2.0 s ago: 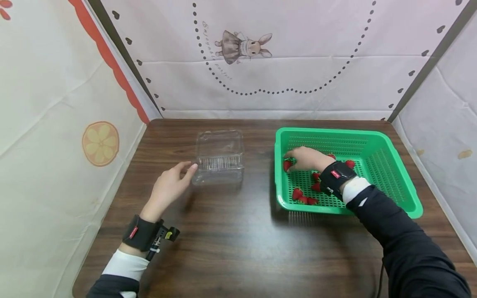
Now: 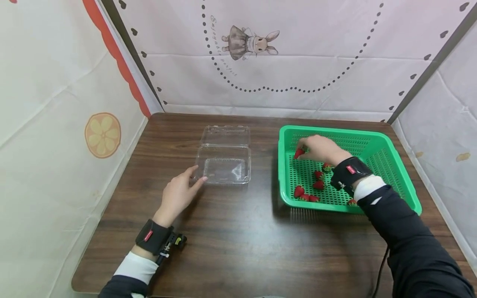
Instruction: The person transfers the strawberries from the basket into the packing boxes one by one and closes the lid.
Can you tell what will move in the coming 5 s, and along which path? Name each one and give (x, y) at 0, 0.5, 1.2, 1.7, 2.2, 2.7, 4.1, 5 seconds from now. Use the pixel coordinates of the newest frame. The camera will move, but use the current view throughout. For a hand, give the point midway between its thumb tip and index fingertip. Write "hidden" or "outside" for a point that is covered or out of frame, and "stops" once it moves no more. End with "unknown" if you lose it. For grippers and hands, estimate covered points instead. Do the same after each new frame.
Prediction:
clear plastic clamshell box: (225, 156) (224, 156) (224, 156) (222, 158) (222, 157) (221, 157) (224, 145) (229, 143)
red strawberry: (299, 153) (303, 116) (232, 123) (211, 152) (205, 162) (208, 163) (211, 158) (211, 158)
left hand: (193, 171) (192, 172) (191, 173) (190, 174) (189, 175) (190, 174) (190, 153) (239, 139)
right hand: (288, 156) (291, 121) (222, 129) (203, 154) (197, 158) (195, 158) (226, 128) (283, 123)

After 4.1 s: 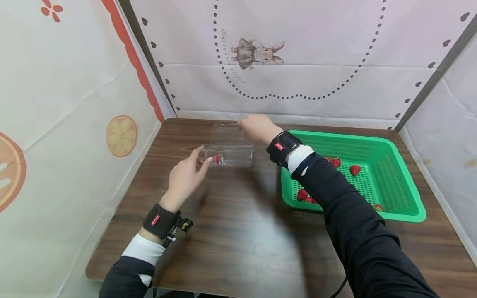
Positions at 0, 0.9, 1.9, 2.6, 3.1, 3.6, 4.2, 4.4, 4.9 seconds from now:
red strawberry: (303, 195) (303, 195) (303, 195) (303, 194) (304, 193) (307, 180) (305, 154) (302, 148) (288, 140)
left hand: (199, 153) (244, 141) (280, 163) (281, 165) (281, 165) (271, 158) (236, 143) (223, 145) (205, 149)
right hand: (233, 132) (287, 127) (297, 177) (293, 190) (294, 189) (298, 178) (296, 154) (292, 148) (278, 140)

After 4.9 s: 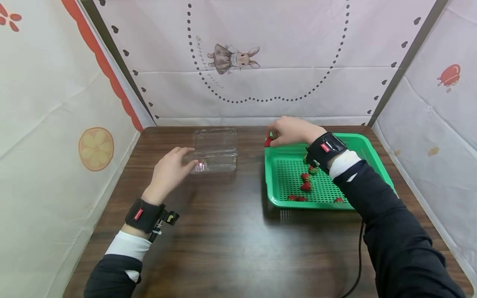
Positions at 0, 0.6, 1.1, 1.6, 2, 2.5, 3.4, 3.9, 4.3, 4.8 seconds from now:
clear plastic clamshell box: (215, 151) (215, 153) (214, 157) (214, 160) (212, 161) (211, 160) (209, 161) (210, 160) (212, 159) (215, 158)
red strawberry: (269, 142) (249, 143) (232, 147) (219, 156) (212, 159) (213, 161) (215, 165) stops
left hand: (186, 156) (186, 165) (187, 180) (187, 187) (187, 189) (186, 190) (187, 190) (185, 186) (186, 178) (204, 172)
right hand: (259, 143) (241, 145) (223, 150) (210, 157) (203, 160) (203, 162) (191, 158) (196, 153) (215, 139) (258, 131)

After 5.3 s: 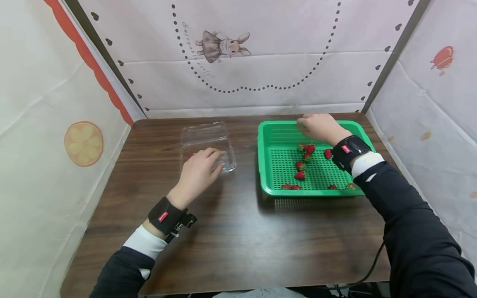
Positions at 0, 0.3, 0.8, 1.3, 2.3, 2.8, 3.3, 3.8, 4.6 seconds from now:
strawberry with leafy green top: (307, 157) (307, 157) (307, 157) (305, 157) (305, 156) (300, 143) (282, 123) (260, 117) (213, 131)
left hand: (215, 159) (227, 163) (249, 174) (255, 176) (246, 176) (213, 168) (181, 172) (178, 178) (177, 181)
right hand: (289, 131) (298, 137) (297, 153) (293, 159) (293, 156) (289, 144) (271, 127) (249, 122) (204, 135)

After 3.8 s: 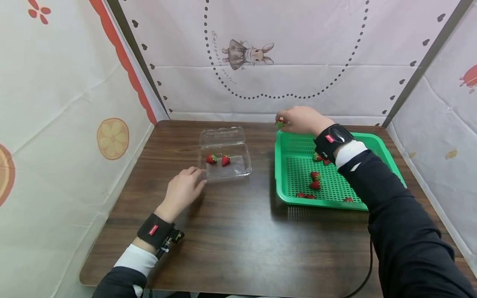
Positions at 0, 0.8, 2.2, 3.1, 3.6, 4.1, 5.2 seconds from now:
strawberry with leafy green top: (280, 123) (234, 134) (217, 161) stops
left hand: (197, 177) (195, 180) (195, 181) (196, 181) (202, 174) (233, 167) (271, 188)
right hand: (269, 127) (224, 137) (208, 160) (212, 157) (225, 140) (249, 132) (307, 150)

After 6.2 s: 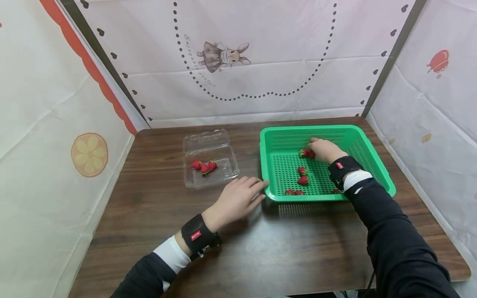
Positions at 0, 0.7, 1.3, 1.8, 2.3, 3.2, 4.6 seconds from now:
red strawberry: (311, 154) (312, 153) (305, 142) (290, 131) (267, 126) (217, 143) (217, 166)
left hand: (257, 189) (256, 189) (248, 190) (223, 187) (200, 185) (186, 188) (185, 190)
right hand: (302, 152) (302, 153) (294, 145) (279, 135) (256, 129) (209, 146) (209, 163)

